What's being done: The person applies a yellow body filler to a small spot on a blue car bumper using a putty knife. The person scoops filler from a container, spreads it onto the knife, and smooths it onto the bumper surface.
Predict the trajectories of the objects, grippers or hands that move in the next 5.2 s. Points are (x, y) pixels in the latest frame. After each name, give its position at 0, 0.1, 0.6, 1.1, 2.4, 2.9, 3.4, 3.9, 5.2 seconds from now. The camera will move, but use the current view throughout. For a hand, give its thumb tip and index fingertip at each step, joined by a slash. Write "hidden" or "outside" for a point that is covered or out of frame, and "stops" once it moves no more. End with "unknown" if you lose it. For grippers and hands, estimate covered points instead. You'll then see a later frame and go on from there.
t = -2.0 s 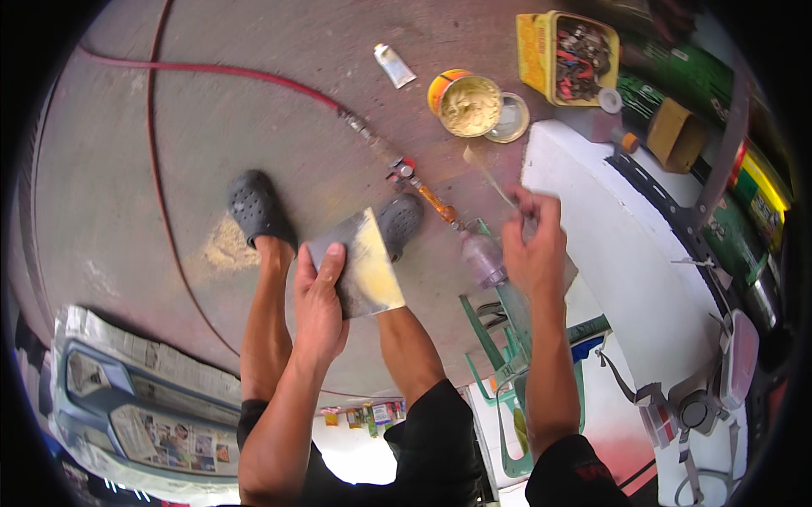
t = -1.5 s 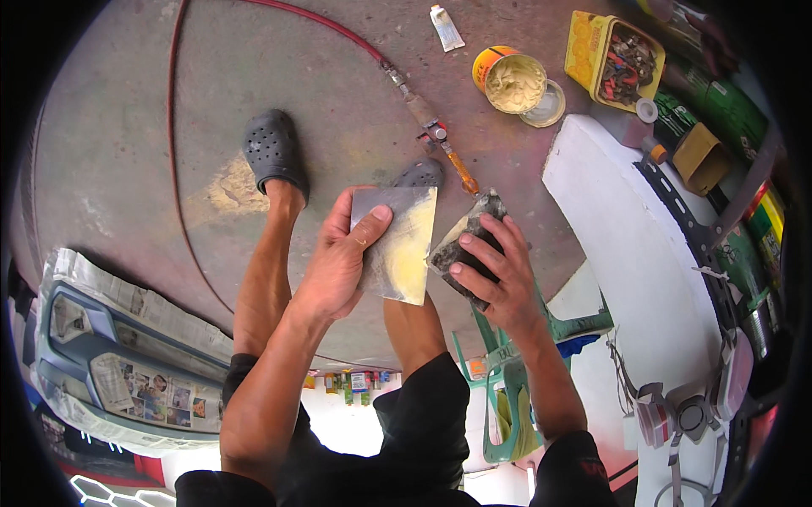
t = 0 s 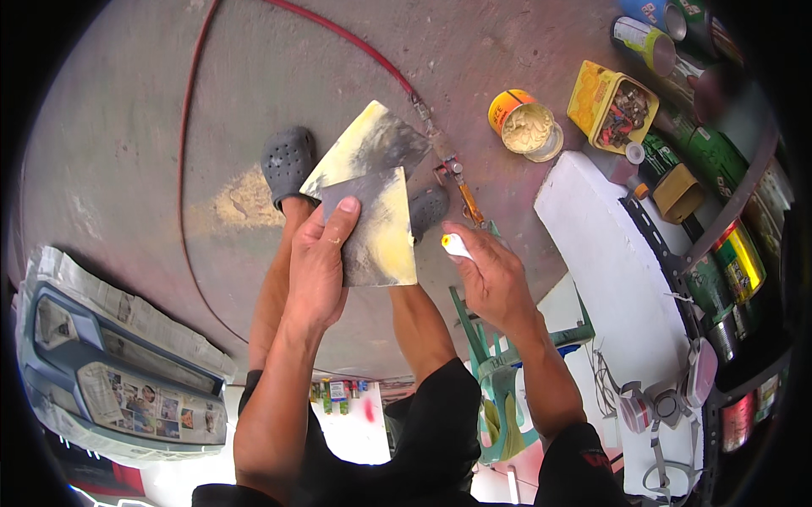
small square metal putty scraper: (373, 228) (379, 237) (383, 246) (384, 244) (389, 248) (394, 251) (395, 252) (410, 252) (382, 230)
wide dark-stained metal putty scraper: (368, 152) (375, 161) (377, 168) (376, 166) (377, 169) (380, 175) (380, 176) (397, 178) (369, 152)
small white hardener tube: (457, 247) (449, 260) (436, 276) (433, 274) (430, 278) (433, 283) (435, 280) (434, 281) (443, 251)
left hand: (348, 200)/(369, 189) (359, 206)/(381, 199) (363, 213)/(386, 208) (364, 212)/(387, 207) (373, 216)/(395, 212) (380, 217)/(401, 221) (386, 220)/(405, 223) (407, 233)/(413, 237) (356, 197)/(381, 190)
right hand: (460, 255)/(449, 222) (456, 269)/(445, 236) (451, 279)/(438, 252) (451, 280)/(435, 253) (451, 280)/(440, 261) (453, 283)/(443, 266) (454, 282)/(447, 265) (452, 289)/(448, 275) (457, 250)/(435, 227)

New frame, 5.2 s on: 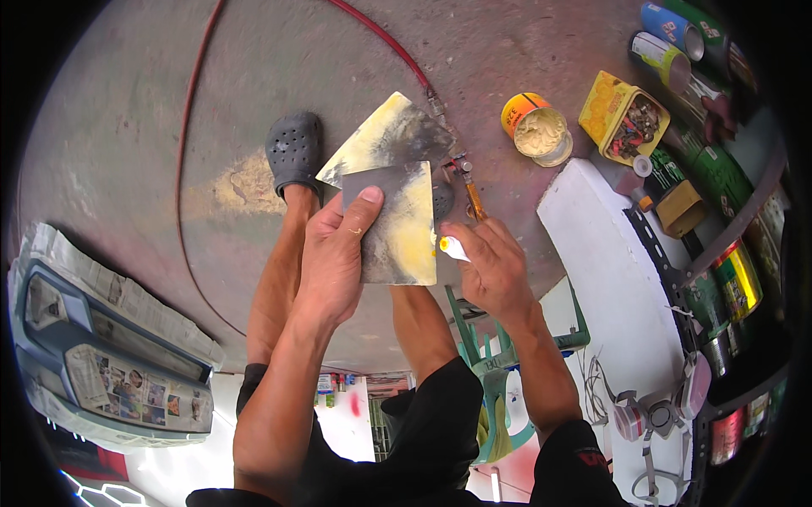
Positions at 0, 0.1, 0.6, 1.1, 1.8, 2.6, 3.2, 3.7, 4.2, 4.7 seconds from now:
small square metal putty scraper: (393, 223) (393, 225) (395, 234) (386, 231) (405, 477) hidden hidden hidden hidden hidden
wide dark-stained metal putty scraper: (386, 141) (387, 141) (388, 148) (384, 143) (687, 259) hidden hidden hidden hidden hidden
small white hardener tube: (454, 248) (452, 253) (447, 266) (469, 165) (484, 118) stops
left hand: (370, 186)/(395, 182) (372, 188)/(396, 183) (377, 199)/(398, 196) (368, 192)/(391, 189) (361, 476)/(423, 424) unknown
right hand: (466, 248)/(448, 224) (465, 253)/(445, 228) (464, 265)/(442, 243) (463, 172)/(474, 146) (706, 302)/(701, 227) unknown

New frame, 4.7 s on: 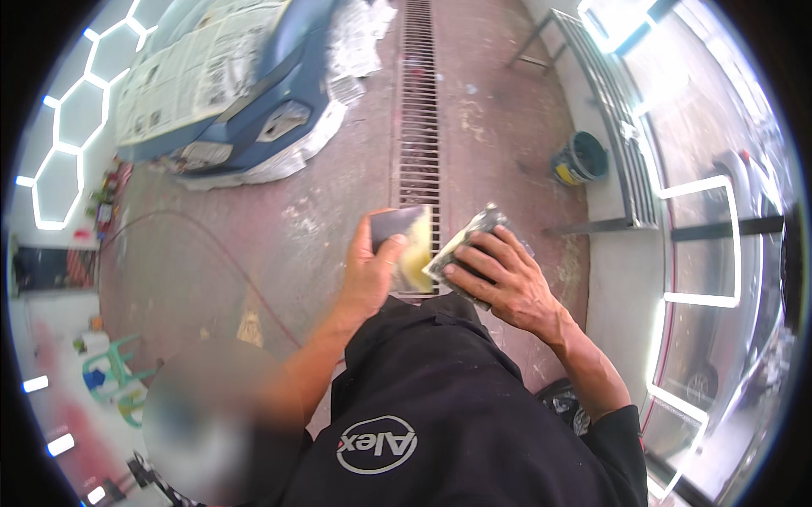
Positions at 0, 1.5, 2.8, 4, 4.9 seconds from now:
small square metal putty scraper: (403, 247) (252, 440) (283, 448) (212, 441) (199, 442)
wide dark-stained metal putty scraper: (469, 255) (262, 349) (267, 416) (196, 426) (197, 455)
left hand: (399, 237)/(393, 211) (244, 441)/(241, 432) (285, 451)/(288, 449) (210, 444)/(207, 440) (189, 440)/(182, 426)
right hand: (477, 289)/(445, 271) (257, 350)/(252, 338) (265, 418)/(263, 414) (204, 419)/(199, 436) (211, 471)/(193, 460)

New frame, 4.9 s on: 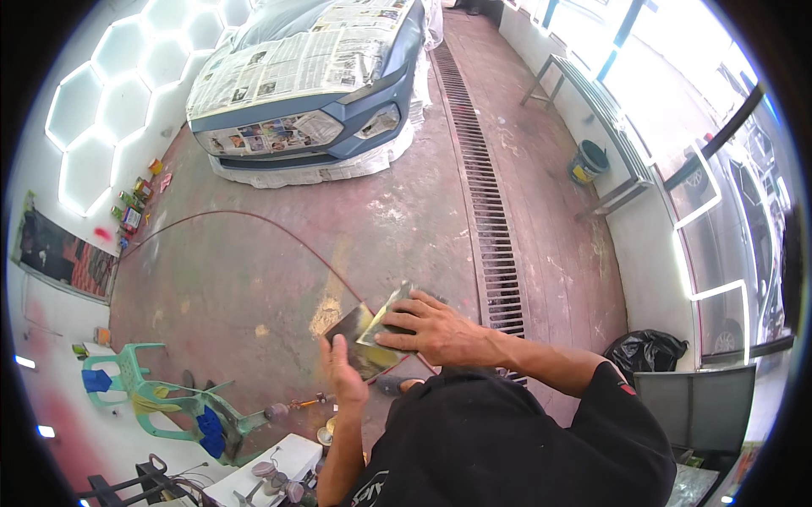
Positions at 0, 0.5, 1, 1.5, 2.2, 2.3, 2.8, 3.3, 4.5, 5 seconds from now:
small square metal putty scraper: (360, 340) (440, 339) (435, 336) (279, 275) (217, 206) (215, 193) (235, 163) (217, 161) (286, 149) (330, 133)
wide dark-stained metal putty scraper: (393, 319) (490, 353) (474, 312) (300, 277) (251, 195) (242, 181) (255, 155) (236, 162) (298, 141) (317, 144)
left hand: (344, 337)/(331, 321) (437, 340)/(426, 318) (418, 328)/(410, 310) (277, 274)/(278, 260) (212, 202)/(212, 196) (210, 190)/(211, 185) (231, 160)/(235, 150) (216, 154)/(224, 144) (285, 143)/(293, 139) (328, 129)/(336, 125)
right hand: (406, 355)/(378, 337) (501, 381)/(484, 373) (488, 339)/(458, 326) (320, 311)/(283, 291) (254, 214)/(231, 206) (248, 201)/(224, 190) (251, 177)/(238, 162) (229, 190)/(217, 171) (297, 161)/(297, 141) (316, 168)/(303, 138)

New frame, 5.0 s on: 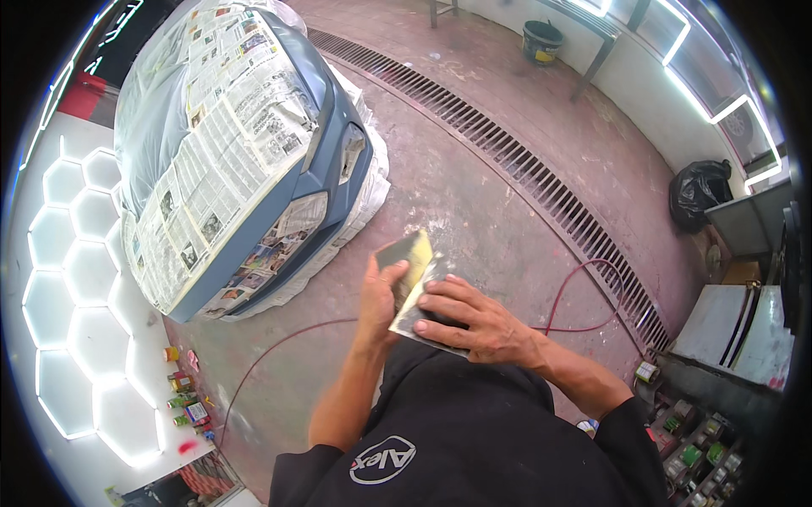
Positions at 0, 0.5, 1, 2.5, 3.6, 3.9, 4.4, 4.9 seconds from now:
small square metal putty scraper: (406, 265) (416, 185) (375, 104) (322, 60) (328, 59) (328, 67) (341, 79) (346, 131)
wide dark-stained metal putty scraper: (431, 311) (453, 166) (381, 107) (365, 43) (365, 35) (371, 50) (389, 65) (390, 90)
left hand: (400, 264)/(395, 244) (411, 179)/(409, 166) (370, 102)/(372, 97) (318, 58)/(311, 57) (324, 55)/(317, 55) (325, 65)/(316, 64) (335, 76)/(330, 78) (340, 128)/(332, 134)
right hand: (454, 334)/(419, 330) (475, 192)/(453, 170) (400, 129)/(368, 106) (378, 55)/(349, 52) (382, 49)/(352, 41) (385, 58)/(357, 55) (406, 71)/(378, 66) (400, 89)/(387, 91)

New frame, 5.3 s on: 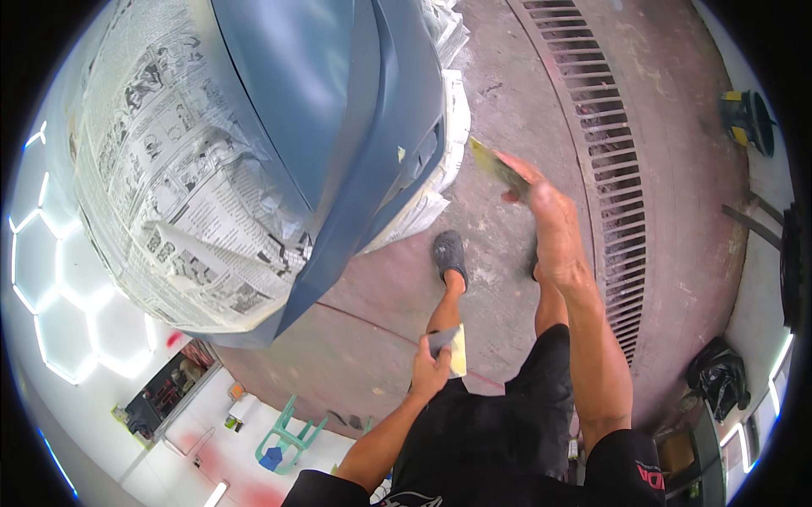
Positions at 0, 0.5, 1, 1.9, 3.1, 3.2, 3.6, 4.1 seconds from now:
small square metal putty scraper: (448, 350) (446, 345) (445, 345) (446, 345) (423, 279) (422, 295) (397, 291) (434, 352)
wide dark-stained metal putty scraper: (500, 170) (401, 110) (390, 96) (399, 109) (459, 299) (489, 275) (491, 289) (379, 127)
left hand: (446, 344)/(435, 338) (444, 344)/(432, 336) (443, 343)/(432, 336) (443, 343)/(433, 336) (412, 277)/(415, 256) (405, 281)/(406, 256) (379, 287)/(376, 267) (425, 347)/(423, 343)
right hand: (527, 188)/(495, 166) (409, 160)/(391, 98) (400, 148)/(381, 90) (400, 158)/(389, 101) (483, 335)/(444, 320) (515, 315)/(469, 299) (519, 321)/(471, 298) (421, 167)/(380, 109)

